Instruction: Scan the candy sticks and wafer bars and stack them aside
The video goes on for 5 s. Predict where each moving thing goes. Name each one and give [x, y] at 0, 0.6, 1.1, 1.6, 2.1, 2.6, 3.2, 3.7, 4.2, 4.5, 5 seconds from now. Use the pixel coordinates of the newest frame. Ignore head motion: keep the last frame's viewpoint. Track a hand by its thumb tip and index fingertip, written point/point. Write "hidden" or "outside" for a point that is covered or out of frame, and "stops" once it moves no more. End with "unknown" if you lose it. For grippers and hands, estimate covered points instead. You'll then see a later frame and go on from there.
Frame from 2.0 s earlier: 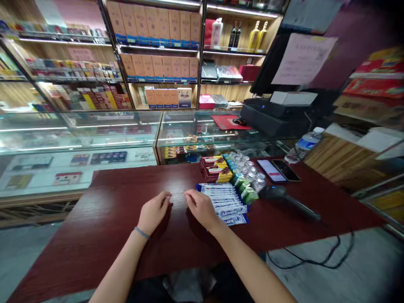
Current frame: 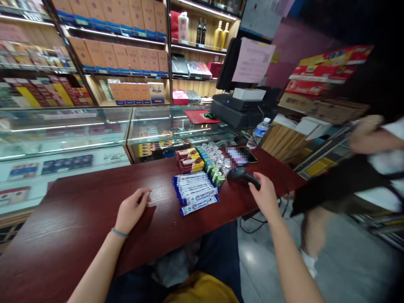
dark gray barcode scanner: [244, 177] [251, 174] [170, 228] [107, 236] [126, 237] [126, 236] [124, 231] [130, 232] [154, 231] [152, 233] [98, 261]
blue and white candy stick: [199, 198] [199, 198] [199, 198] [199, 198] [195, 199] [207, 180] [179, 174] [171, 173] [159, 186] [157, 185] [109, 194]
left hand: [149, 194]/[150, 192] [176, 206]/[178, 206] [189, 228]/[184, 214] [118, 227]/[120, 222] [134, 232]/[137, 227] [134, 230]/[137, 226] [133, 229]/[136, 226] [145, 229]/[146, 225] [170, 228]/[166, 240] [170, 232]/[166, 248] [124, 245]/[125, 245]
right hand: [250, 183]/[251, 174] [254, 184]/[258, 183] [188, 242]/[180, 222] [208, 192]/[205, 191] [206, 196]/[202, 197] [196, 181]/[199, 178] [175, 175]/[179, 171] [171, 171]/[172, 167] [155, 185]/[151, 184] [153, 184]/[149, 183] [122, 192]/[111, 191]

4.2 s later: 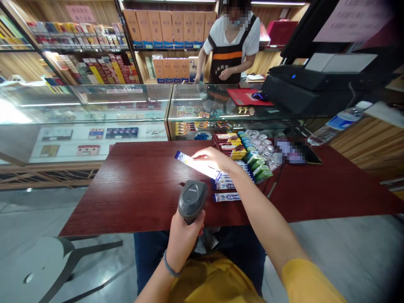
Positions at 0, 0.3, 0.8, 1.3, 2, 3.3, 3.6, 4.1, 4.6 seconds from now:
dark gray barcode scanner: [192, 207] [190, 208] [150, 215] [153, 220] [157, 217] [178, 202] [179, 202] [186, 198] [190, 201]
blue and white candy stick: [198, 166] [195, 165] [153, 163] [143, 168] stops
blue and white candy stick: hidden hidden hidden hidden hidden [235, 155] [219, 153] [200, 160] [199, 162]
left hand: [206, 210]/[199, 218] [205, 213]/[199, 225] [164, 210]/[164, 209] [165, 215]/[165, 214] [171, 213]/[170, 210] [189, 201]/[187, 198] [190, 202]/[187, 198] [203, 201]/[200, 204] [207, 204]/[203, 209]
right hand: [193, 163]/[189, 162] [191, 162]/[187, 161] [162, 164]/[153, 160] [147, 171]/[145, 171] [200, 161]/[195, 160] [237, 162]/[238, 159] [219, 160]/[223, 146] [194, 165]/[200, 161] [194, 165]/[201, 161]

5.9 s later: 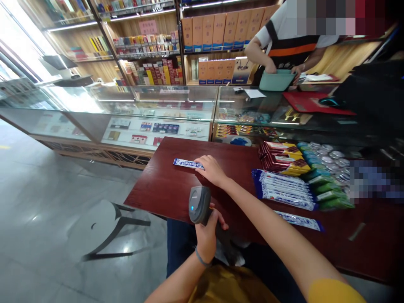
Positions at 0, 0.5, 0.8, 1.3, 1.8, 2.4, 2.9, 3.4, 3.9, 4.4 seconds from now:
dark gray barcode scanner: [202, 211] [202, 212] [202, 211] [202, 209] [205, 209] [205, 210] [204, 209] [205, 208] [224, 207] [230, 207]
blue and white candy stick: hidden hidden hidden hidden hidden [289, 197] [303, 162] [276, 160] [263, 161] [263, 161]
left hand: [215, 209]/[211, 207] [215, 210]/[212, 208] [215, 209]/[212, 207] [216, 208]/[210, 204] [219, 209]/[213, 204] [220, 210]/[213, 204] [219, 209]/[212, 203] [220, 206]/[212, 203] [242, 211]/[234, 209] [249, 211]/[239, 208]
right hand: [197, 169]/[194, 164] [193, 169]/[191, 166] [193, 170]/[191, 167] [254, 166]/[250, 161] [290, 203]/[288, 197] [295, 198]/[289, 195] [292, 163]/[290, 159] [275, 159]/[266, 149] [264, 165]/[262, 156] [263, 164]/[262, 155]

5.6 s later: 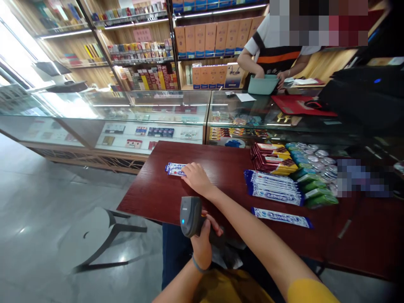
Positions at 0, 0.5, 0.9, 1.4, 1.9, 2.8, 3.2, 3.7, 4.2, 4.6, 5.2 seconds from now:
dark gray barcode scanner: [193, 221] [194, 221] [195, 220] [197, 216] [199, 216] [200, 216] [220, 212] [232, 214] [228, 214] [206, 212] [197, 217]
blue and white candy stick: hidden hidden hidden [273, 196] [272, 196] [269, 164] [263, 166] [264, 166] [264, 165] [262, 166] [209, 161]
left hand: [208, 218]/[205, 215] [207, 219]/[206, 215] [208, 217]/[205, 215] [212, 216]/[206, 212] [214, 216]/[207, 211] [213, 214]/[207, 210] [236, 215]/[229, 213] [251, 220]/[243, 220] [246, 220]/[240, 225] [220, 212]/[214, 210] [210, 217]/[208, 214]
right hand: [183, 178]/[182, 173] [180, 176]/[178, 171] [197, 171]/[195, 167] [286, 190]/[281, 186] [275, 199]/[274, 194] [273, 164]/[266, 158] [264, 168]/[261, 161] [265, 168]/[263, 160] [265, 167]/[263, 161] [262, 168]/[259, 161] [211, 166]/[210, 161]

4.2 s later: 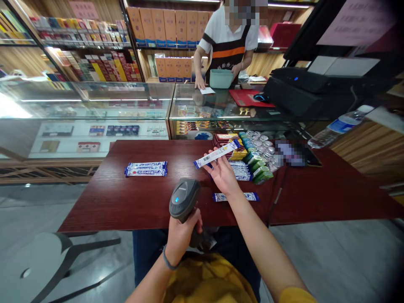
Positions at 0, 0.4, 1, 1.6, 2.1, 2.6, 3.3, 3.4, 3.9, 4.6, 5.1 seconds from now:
dark gray barcode scanner: [186, 205] [166, 208] [157, 216] [158, 221] [159, 221] [157, 218] [159, 215] [159, 215] [159, 215] [184, 212] [198, 216]
blue and white candy stick: [217, 154] [214, 155] [166, 156] [143, 175] [142, 172] [146, 172] stops
blue and white candy stick: [235, 197] [235, 197] [235, 197] [235, 197] [235, 197] [235, 197] [233, 196] [233, 196] [226, 159] [201, 168] [203, 169]
left hand: [200, 207]/[198, 213] [179, 206]/[176, 205] [170, 213]/[170, 209] [169, 217]/[172, 212] [170, 218]/[172, 212] [170, 214]/[170, 210] [172, 211]/[170, 208] [172, 211]/[170, 207] [172, 211]/[170, 207] [199, 216]/[196, 216] [210, 222]/[205, 236]
right hand: [218, 155]/[216, 150] [215, 157]/[214, 150] [170, 161]/[169, 156] [147, 179]/[145, 174] [146, 176]/[144, 170] [175, 173]/[170, 165] [238, 200]/[232, 192] [238, 199]/[232, 193] [226, 163]/[220, 156] [202, 163]/[195, 167] [203, 164]/[198, 168]

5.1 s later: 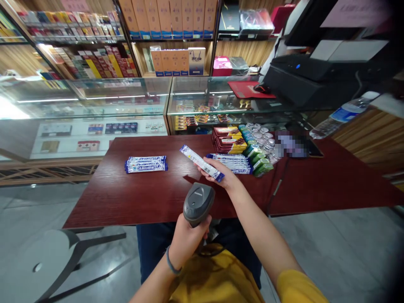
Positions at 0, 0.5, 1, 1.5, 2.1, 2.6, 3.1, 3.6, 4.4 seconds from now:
dark gray barcode scanner: [198, 209] [170, 205] [155, 210] [156, 214] [157, 214] [155, 213] [157, 211] stops
blue and white candy stick: [202, 163] [202, 160] [184, 159] [145, 172] [142, 169] [141, 170] [146, 169] stops
blue and white candy stick: hidden hidden hidden hidden hidden [226, 170] [226, 170] [230, 171] [237, 144]
left hand: [210, 215]/[206, 228] [184, 204]/[182, 202] [166, 204]/[165, 202] [167, 211]/[167, 205] [167, 211]/[168, 206] [167, 209]/[167, 205] [169, 207]/[168, 203] stops
right hand: [202, 158]/[198, 163] [203, 156]/[197, 159] [186, 161]/[186, 154] [153, 176]/[152, 174] [148, 173]/[148, 170] [159, 168]/[156, 164] [221, 167]/[218, 158] [231, 171]/[231, 166] [236, 150]/[236, 144]

